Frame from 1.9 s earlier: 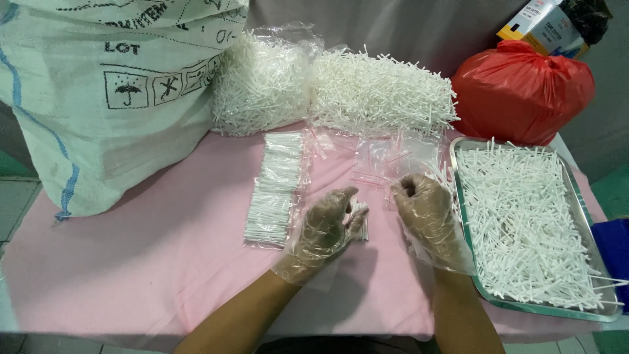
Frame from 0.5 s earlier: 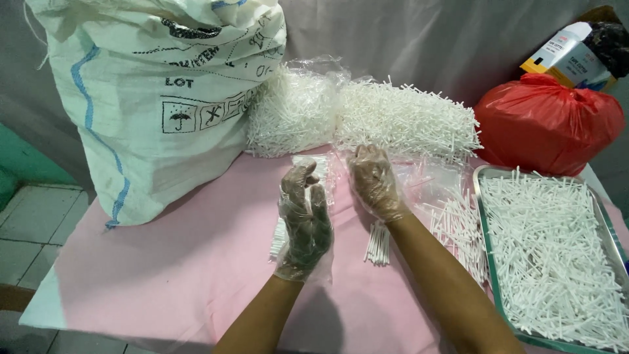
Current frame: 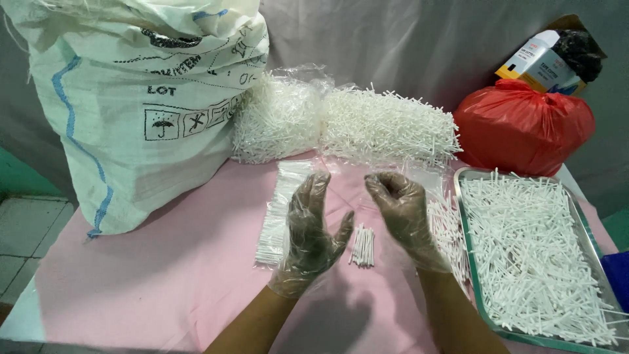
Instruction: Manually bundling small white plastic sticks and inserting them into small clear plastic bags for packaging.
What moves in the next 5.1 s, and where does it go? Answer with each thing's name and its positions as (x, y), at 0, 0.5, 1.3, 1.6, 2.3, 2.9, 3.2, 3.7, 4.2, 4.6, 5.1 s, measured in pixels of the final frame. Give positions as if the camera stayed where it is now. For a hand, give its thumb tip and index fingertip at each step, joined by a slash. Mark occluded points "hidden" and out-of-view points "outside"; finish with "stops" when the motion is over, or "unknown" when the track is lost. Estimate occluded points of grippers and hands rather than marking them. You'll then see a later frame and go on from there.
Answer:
small clear zip bag: (358, 195) (357, 207) (348, 214) (356, 212) (370, 231) (370, 228) (372, 228) (373, 227) (371, 215) (368, 218) (367, 220)
left hand: (334, 200)/(328, 181) (356, 216)/(331, 185) (346, 199)/(339, 185) (351, 201)/(336, 185) (389, 260)/(377, 203) (387, 255)/(374, 202) (387, 257)/(377, 200) (388, 254)/(378, 198) (377, 239)/(363, 200) (380, 229)/(374, 207) (376, 225)/(377, 216)
right hand: (366, 182)/(368, 181) (370, 197)/(370, 197) (342, 230)/(348, 224) (361, 214)/(365, 219) (374, 239)/(383, 247) (376, 231)/(381, 239) (376, 227)/(381, 240) (380, 224)/(389, 237) (381, 209)/(379, 213) (370, 213)/(367, 217) (371, 211)/(370, 214)

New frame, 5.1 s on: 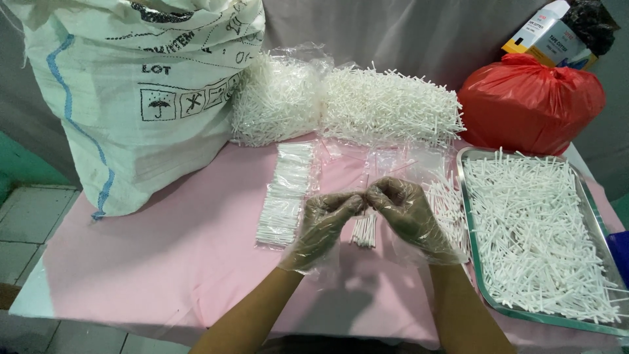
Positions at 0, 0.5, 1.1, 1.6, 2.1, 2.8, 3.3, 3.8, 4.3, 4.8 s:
left hand: (370, 204)/(372, 195) (361, 200)/(358, 195) (366, 201)/(361, 193) (365, 200)/(363, 201) (361, 203)/(360, 201) (376, 208)/(369, 193) (375, 203)/(367, 190) (370, 203)/(364, 197) (368, 202)/(358, 191) (362, 207)/(357, 194)
right hand: (366, 191)/(365, 194) (363, 195)/(364, 194) (357, 194)/(363, 199) (352, 195)/(360, 205) (368, 195)/(370, 204) (366, 193)/(361, 196) (364, 197)/(359, 197) (370, 188)/(369, 171) (370, 187)/(373, 181) (356, 199)/(356, 203)

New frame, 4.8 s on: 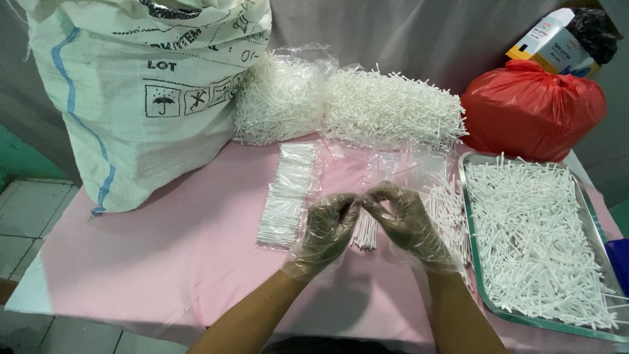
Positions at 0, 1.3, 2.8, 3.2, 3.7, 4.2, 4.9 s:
right hand: (360, 199)/(360, 203) (372, 185)/(372, 193) (365, 196)/(365, 201) (360, 190)/(357, 196) (366, 194)/(360, 195) (365, 192)/(362, 199) (363, 195)/(364, 199)

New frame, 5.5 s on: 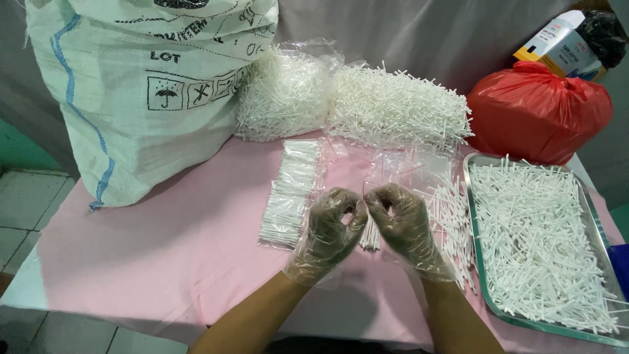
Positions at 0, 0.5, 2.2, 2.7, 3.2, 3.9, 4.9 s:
bundle of white sticks: (371, 235) (371, 235) (371, 235) (372, 226) (373, 226) (375, 228) (383, 212)
left hand: (381, 203)/(368, 193) (377, 205)/(366, 203) (375, 206)/(356, 187) (374, 202)/(354, 182) (376, 203)/(361, 182) (370, 202)/(355, 179) (374, 209)/(358, 184)
right hand: (364, 197)/(369, 201) (368, 195)/(370, 190) (401, 219)/(391, 225) (393, 230)/(387, 231) (388, 250)/(378, 232) (366, 245)/(359, 238) (370, 219)/(364, 219)

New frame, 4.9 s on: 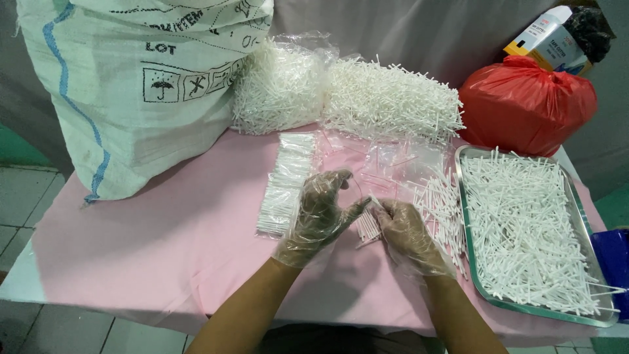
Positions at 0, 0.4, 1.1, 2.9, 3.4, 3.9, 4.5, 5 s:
bundle of white sticks: (376, 204) (382, 195) (373, 206) (348, 203) stops
single white stick: hidden (374, 249) (374, 249) (371, 250) (377, 242) (385, 234) (388, 232) hidden
left hand: (368, 201)/(352, 176) (367, 198)/(353, 174) (369, 217)/(362, 185) (368, 201)/(354, 181) (366, 206)/(361, 181) (364, 195)/(351, 172) (371, 196)/(353, 171) (371, 201)/(354, 177)
right hand: (363, 211)/(358, 211) (383, 201)/(378, 203) (378, 208)/(384, 233) (409, 247)/(391, 249) (372, 260)/(377, 262) (395, 235)/(394, 245) (390, 205)/(390, 210) (376, 227)/(382, 225)

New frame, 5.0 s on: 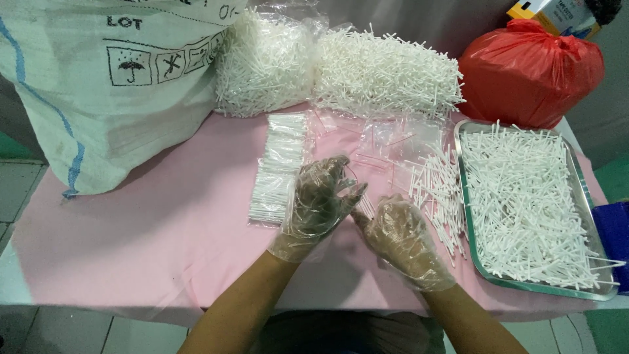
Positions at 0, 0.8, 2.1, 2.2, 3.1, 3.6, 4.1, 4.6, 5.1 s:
small bunch of white sticks: (366, 207) (365, 201) (359, 184) (357, 184) (345, 181) (347, 180) (346, 185) (351, 188) (350, 188)
few white sticks: hidden hidden (368, 212) (368, 212) (368, 212) (369, 202) (380, 186) (360, 189) (351, 191)
left hand: (366, 184)/(348, 159) (376, 188)/(356, 146) (351, 195)/(350, 173) (326, 191)/(344, 180) (358, 188)/(346, 156) (363, 185)/(351, 154) (367, 182)/(340, 159) (373, 189)/(352, 156) (369, 192)/(347, 145)
right hand: (372, 211)/(379, 208) (360, 217)/(369, 207) (366, 177)/(364, 157) (367, 169)/(366, 152) (356, 214)/(372, 215) (375, 199)/(383, 185) (394, 190)/(390, 195) (357, 183)/(356, 173) (393, 159)/(379, 139)

